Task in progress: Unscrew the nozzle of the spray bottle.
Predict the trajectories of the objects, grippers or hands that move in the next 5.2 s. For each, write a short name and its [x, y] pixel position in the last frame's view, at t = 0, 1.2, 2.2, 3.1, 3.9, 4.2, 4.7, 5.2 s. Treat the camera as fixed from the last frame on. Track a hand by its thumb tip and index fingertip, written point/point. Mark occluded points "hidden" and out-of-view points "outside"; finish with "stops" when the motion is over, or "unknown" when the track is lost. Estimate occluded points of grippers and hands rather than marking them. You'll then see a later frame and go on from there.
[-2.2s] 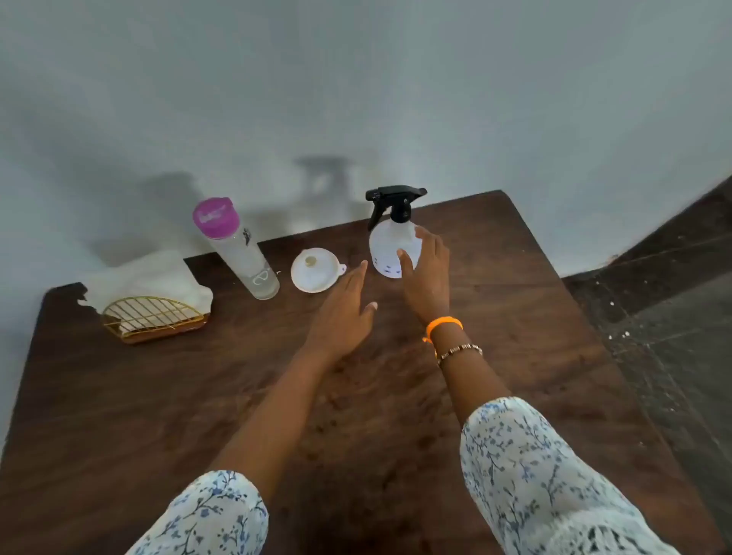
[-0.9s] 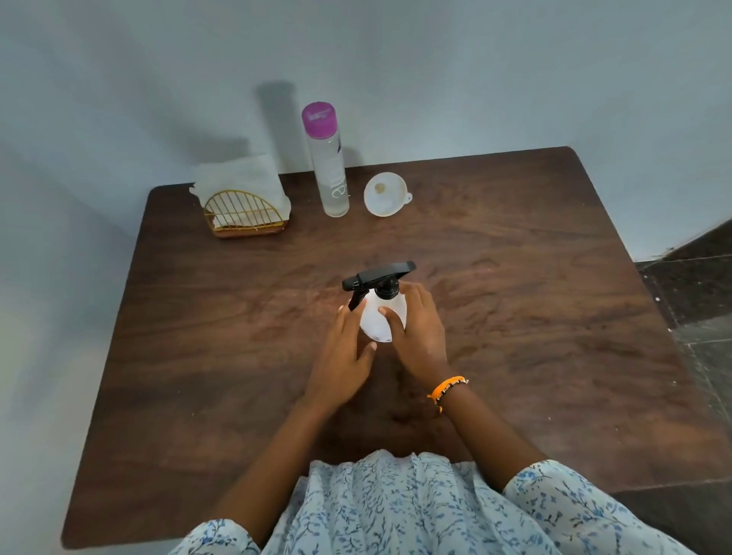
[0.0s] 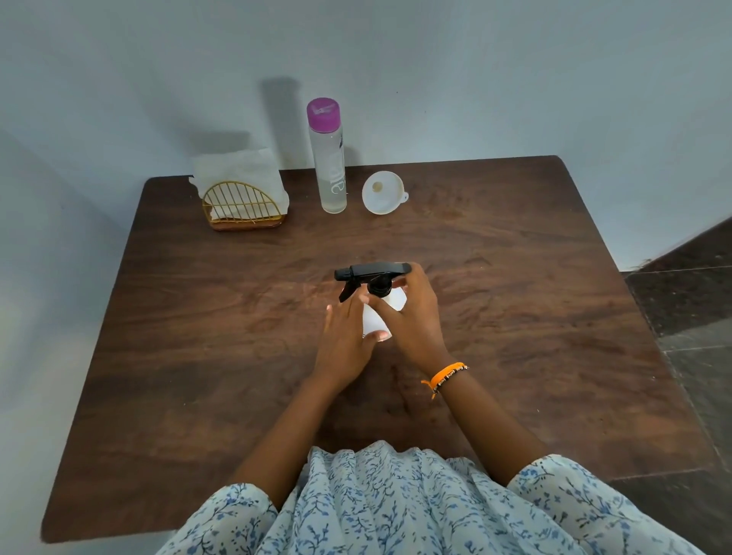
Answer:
black spray nozzle with tube: [374, 276] [375, 276] [384, 278] [391, 268] [410, 234] [436, 201] [514, 132] [497, 206]
right hand: [363, 291]/[384, 273] [375, 303]/[375, 277] [352, 318]/[393, 270] [379, 294]/[395, 252] [394, 257]/[398, 240] [416, 225]/[419, 202] [486, 153]/[483, 139] [468, 224]/[473, 215]

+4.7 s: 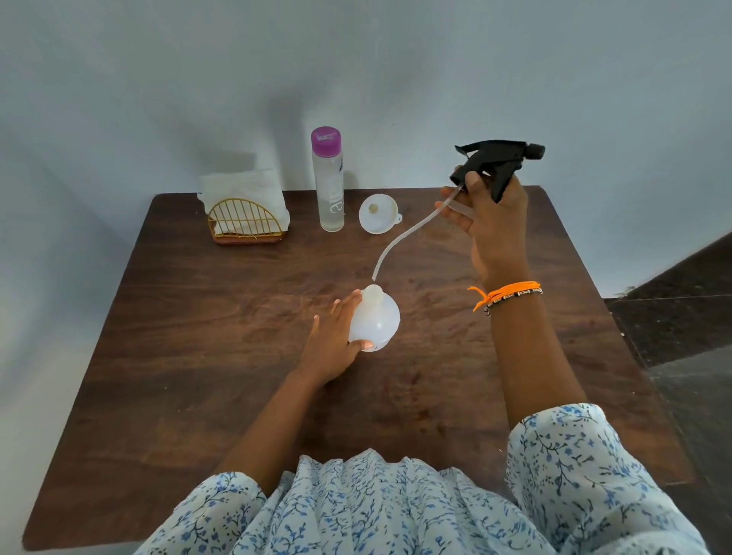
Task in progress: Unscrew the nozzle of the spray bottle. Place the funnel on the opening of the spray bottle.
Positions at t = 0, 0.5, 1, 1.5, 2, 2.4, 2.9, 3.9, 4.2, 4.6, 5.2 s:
black spray nozzle with tube: [494, 160] [481, 226] [415, 297] [411, 299] [411, 306] stops
white plastic funnel: [379, 214] [379, 214] [379, 214] [379, 214] [379, 214] [377, 212] [393, 215] [397, 257] [392, 259] [373, 273] [371, 276]
left hand: [371, 334]/[357, 290] [371, 334]/[356, 290] [370, 334]/[356, 290] [371, 337]/[360, 289] [355, 261]/[362, 239] [364, 244]/[370, 226] [362, 249]/[370, 234] [375, 296]/[376, 277] [374, 295]/[374, 281] [373, 294]/[370, 279] [376, 295]/[367, 280]
right hand: [470, 178]/[468, 166] [456, 241]/[460, 234] [410, 312]/[428, 306] [412, 306]/[444, 307] [404, 249]/[397, 245] [392, 226]/[386, 213] [411, 228]/[401, 217] [426, 260]/[403, 252] [422, 260]/[397, 253] [404, 265]/[384, 257] [402, 263]/[383, 261]

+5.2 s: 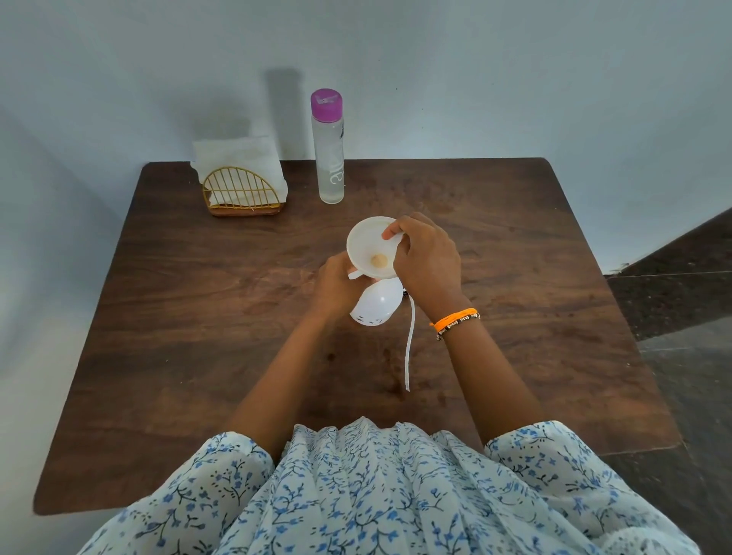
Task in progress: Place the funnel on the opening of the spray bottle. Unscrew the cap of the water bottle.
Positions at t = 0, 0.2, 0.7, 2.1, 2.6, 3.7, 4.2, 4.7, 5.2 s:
clear water bottle: [329, 160] [329, 160] [329, 160] [329, 160] [329, 160] [361, 55] outside outside outside
purple bottle cap: [326, 105] [326, 105] [326, 105] [326, 105] [326, 105] outside outside outside outside
left hand: [379, 267]/[370, 252] [379, 269]/[372, 251] [378, 267]/[370, 243] [355, 242]/[358, 228] [332, 195]/[328, 183] [370, 126]/[336, 89] [422, 49]/outside [455, 2]/outside [477, 17]/outside
right hand: [408, 234]/[388, 232] [405, 240]/[393, 235] [401, 236]/[404, 216] [412, 192]/[404, 205] [350, 169]/[356, 150] [356, 28]/[362, 24] outside outside unknown

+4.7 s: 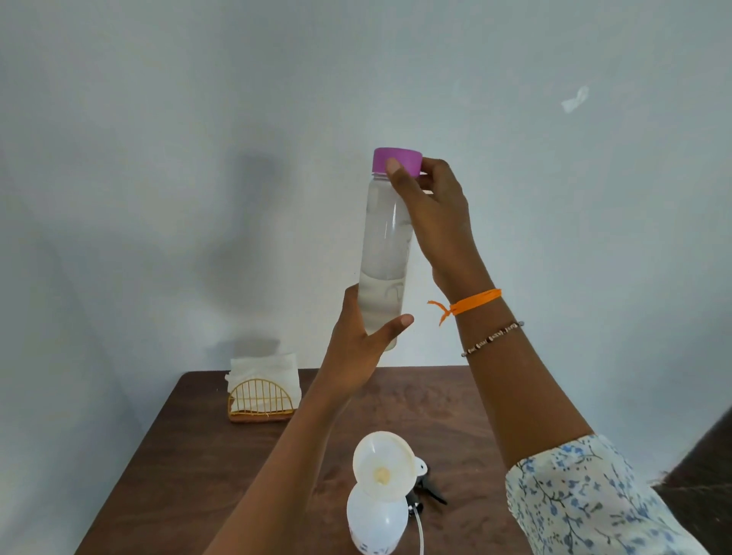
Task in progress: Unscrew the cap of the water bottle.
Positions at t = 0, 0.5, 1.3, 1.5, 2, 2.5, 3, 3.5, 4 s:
clear water bottle: [385, 254] [385, 248] [397, 256] [399, 252] [403, 254] [397, 256] [396, 254] [390, 247] [390, 249]
purple bottle cap: [397, 161] [396, 149] [410, 160] [413, 154] [420, 156] [406, 158] [407, 155] [402, 148] [402, 151]
left hand: [414, 312]/[369, 277] [428, 317]/[371, 276] [423, 328]/[383, 285] [420, 328]/[372, 283] [428, 324]/[378, 284] [423, 322]/[370, 282] [420, 322]/[367, 283] [416, 314]/[362, 277] [414, 314]/[361, 279]
right hand: [393, 161]/[402, 161] [346, 135]/[389, 154] [372, 168]/[384, 161] [392, 160]/[421, 158] [403, 147]/[421, 157] [432, 148]/[393, 164] [428, 162]/[414, 160] [417, 150]/[417, 138] [407, 153]/[412, 141]

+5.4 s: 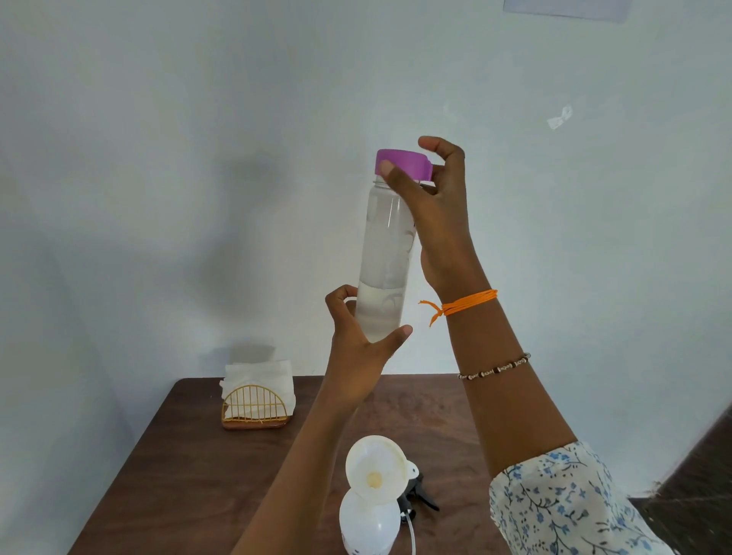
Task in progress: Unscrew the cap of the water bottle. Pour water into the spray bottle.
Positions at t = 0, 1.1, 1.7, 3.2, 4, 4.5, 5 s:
clear water bottle: [387, 260] [383, 277] [381, 311] [413, 346] [446, 419] [441, 472] [440, 486]
purple bottle cap: [404, 165] [450, 287] [450, 468] [444, 537] stops
left hand: [411, 321]/[358, 287] [409, 344]/[362, 308] [408, 390]/[367, 351] [426, 424]/[392, 377] [396, 494]/[361, 418] [401, 497]/[357, 424] [397, 487]/[356, 427]
right hand: [385, 165]/[419, 141] [456, 287]/[453, 265] [449, 466]/[457, 457] [391, 359]/[423, 328] [420, 411]/[443, 393] [413, 464]/[433, 441] [412, 495]/[429, 454]

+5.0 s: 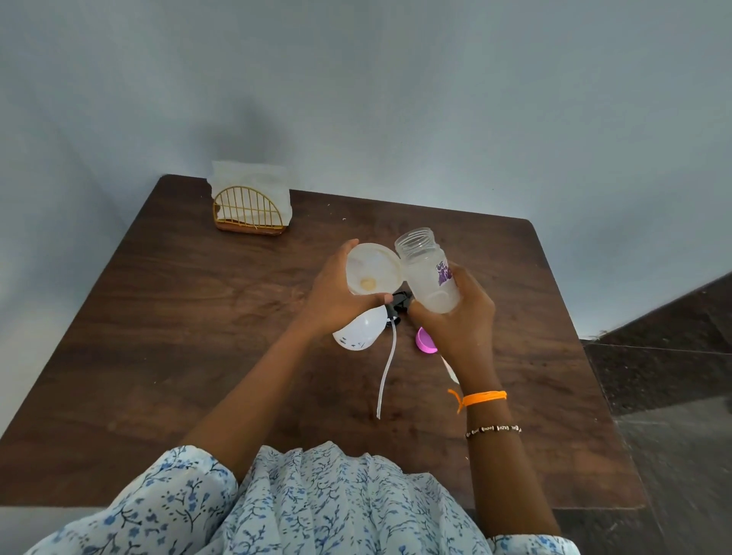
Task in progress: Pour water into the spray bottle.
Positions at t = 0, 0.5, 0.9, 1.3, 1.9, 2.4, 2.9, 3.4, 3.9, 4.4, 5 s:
clear water bottle: [437, 296] [446, 307] [451, 305] [454, 303] [455, 299] [455, 290] [456, 283] stops
right hand: [407, 300]/[432, 268] [414, 306]/[438, 266] [418, 306]/[441, 265] [423, 305]/[438, 262] [419, 301]/[436, 259] [424, 295]/[432, 249] [425, 293]/[429, 246] stops

